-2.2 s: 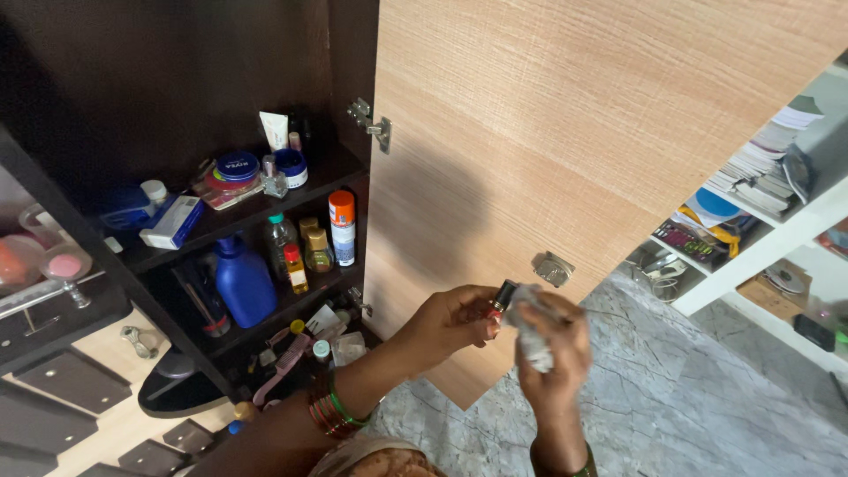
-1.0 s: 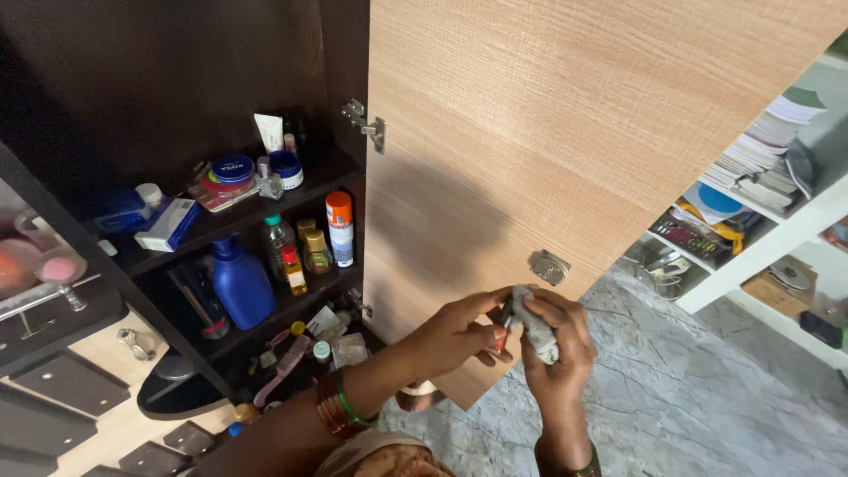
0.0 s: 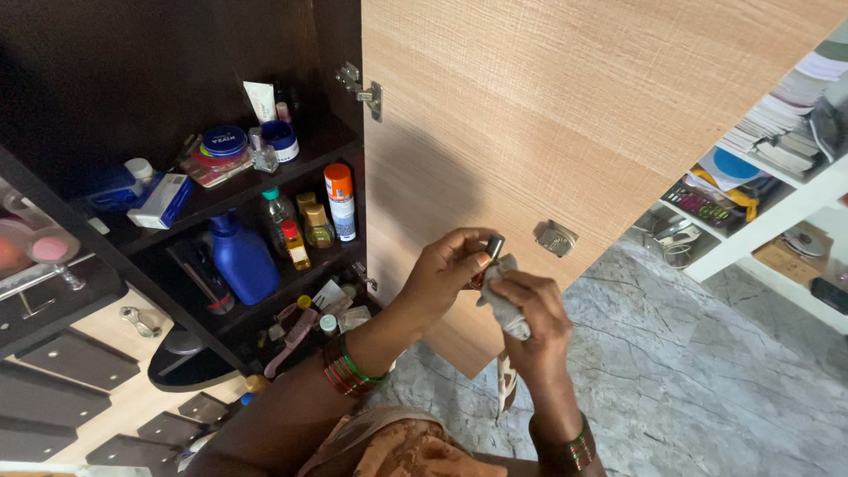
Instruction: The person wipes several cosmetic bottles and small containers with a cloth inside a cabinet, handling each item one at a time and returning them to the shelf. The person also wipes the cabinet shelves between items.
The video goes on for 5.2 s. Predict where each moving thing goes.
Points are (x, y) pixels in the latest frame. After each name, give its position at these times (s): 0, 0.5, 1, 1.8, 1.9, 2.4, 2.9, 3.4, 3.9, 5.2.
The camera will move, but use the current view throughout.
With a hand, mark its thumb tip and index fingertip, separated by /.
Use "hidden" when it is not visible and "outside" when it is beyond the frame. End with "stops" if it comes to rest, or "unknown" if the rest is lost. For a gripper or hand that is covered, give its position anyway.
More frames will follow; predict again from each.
grey cloth: (505, 302) (507, 299) (512, 303) (498, 298) (491, 304) (413, 269) (248, 234) (195, 90) outside outside
red nail polish bottle with black cap: (488, 260) (488, 254) (499, 261) (482, 265) (479, 270) (411, 241) (260, 156) outside outside outside
left hand: (488, 257)/(500, 239) (488, 256)/(496, 238) (497, 262)/(507, 249) (480, 257)/(500, 249) (475, 262)/(494, 250) (399, 247)/(412, 226) (249, 176)/(265, 125) outside outside outside
right hand: (499, 303)/(500, 281) (499, 300)/(500, 280) (501, 299)/(505, 283) (503, 297)/(486, 273) (485, 291)/(477, 276) (397, 262)/(402, 234) (275, 208)/(283, 153) outside outside outside

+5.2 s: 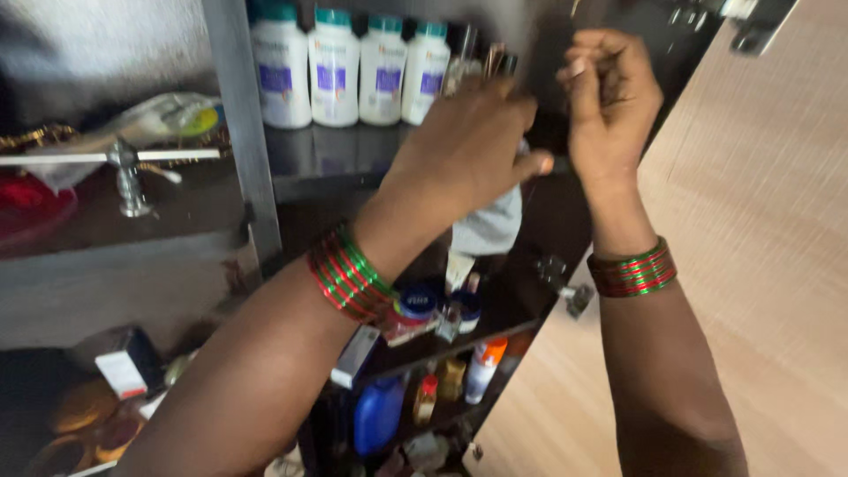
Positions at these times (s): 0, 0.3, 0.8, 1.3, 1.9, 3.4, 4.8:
grey cloth: (490, 219) (499, 220) (632, 334) (578, 355) (553, 367) (529, 372) (546, 378)
small clear glass bottle with silver cap: (449, 322) (449, 322) hidden hidden (464, 332) (519, 353) (516, 391)
left hand: (544, 169)/(515, 131) (561, 123)/(539, 104) (660, 388)/(675, 301) (468, 315)/(484, 282) (465, 333)/(457, 315) (504, 353)/(521, 339) (516, 362)/(529, 373)
right hand: (575, 59)/(578, 47) (554, 184)/(585, 125) (651, 318)/(588, 277) (580, 354)/(587, 334) (592, 367)/(563, 343) (526, 381)/(520, 362) (547, 385)/(540, 374)

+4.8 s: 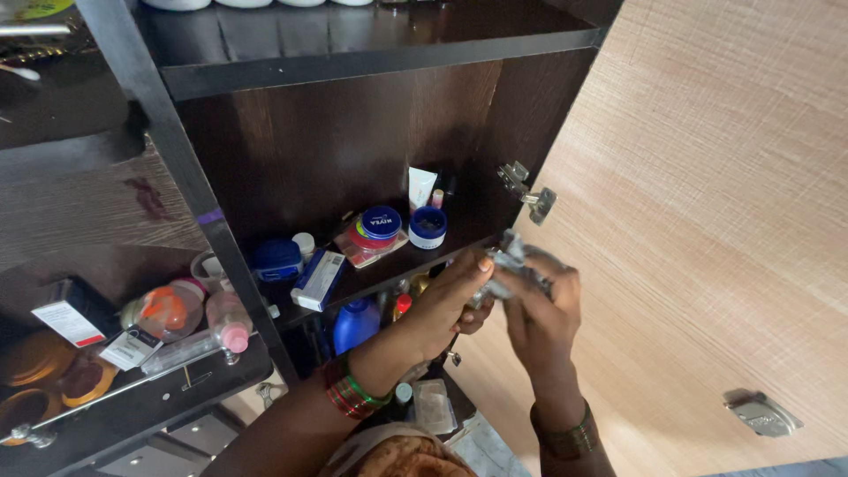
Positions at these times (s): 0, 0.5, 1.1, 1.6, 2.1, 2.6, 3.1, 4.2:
grey cloth: (511, 272) (529, 261) (529, 257) (503, 279) (518, 271) (512, 284) (489, 279) (473, 297)
small clear glass bottle with silver cap: (482, 288) (482, 282) (476, 279) (470, 295) (475, 292) (477, 288) (467, 289) (459, 271)
left hand: (481, 260)/(495, 269) (469, 257)/(494, 272) (470, 250)/(492, 268) (471, 257)/(494, 262) (473, 261)/(489, 264) (471, 261)/(492, 267) (468, 250)/(478, 268) (447, 248)/(469, 255)
right hand: (513, 279)/(505, 269) (517, 282)/(510, 270) (518, 286)/(512, 267) (502, 295)/(497, 283) (502, 295)/(508, 277) (522, 300)/(514, 271) (504, 291)/(489, 280) (473, 318)/(461, 307)

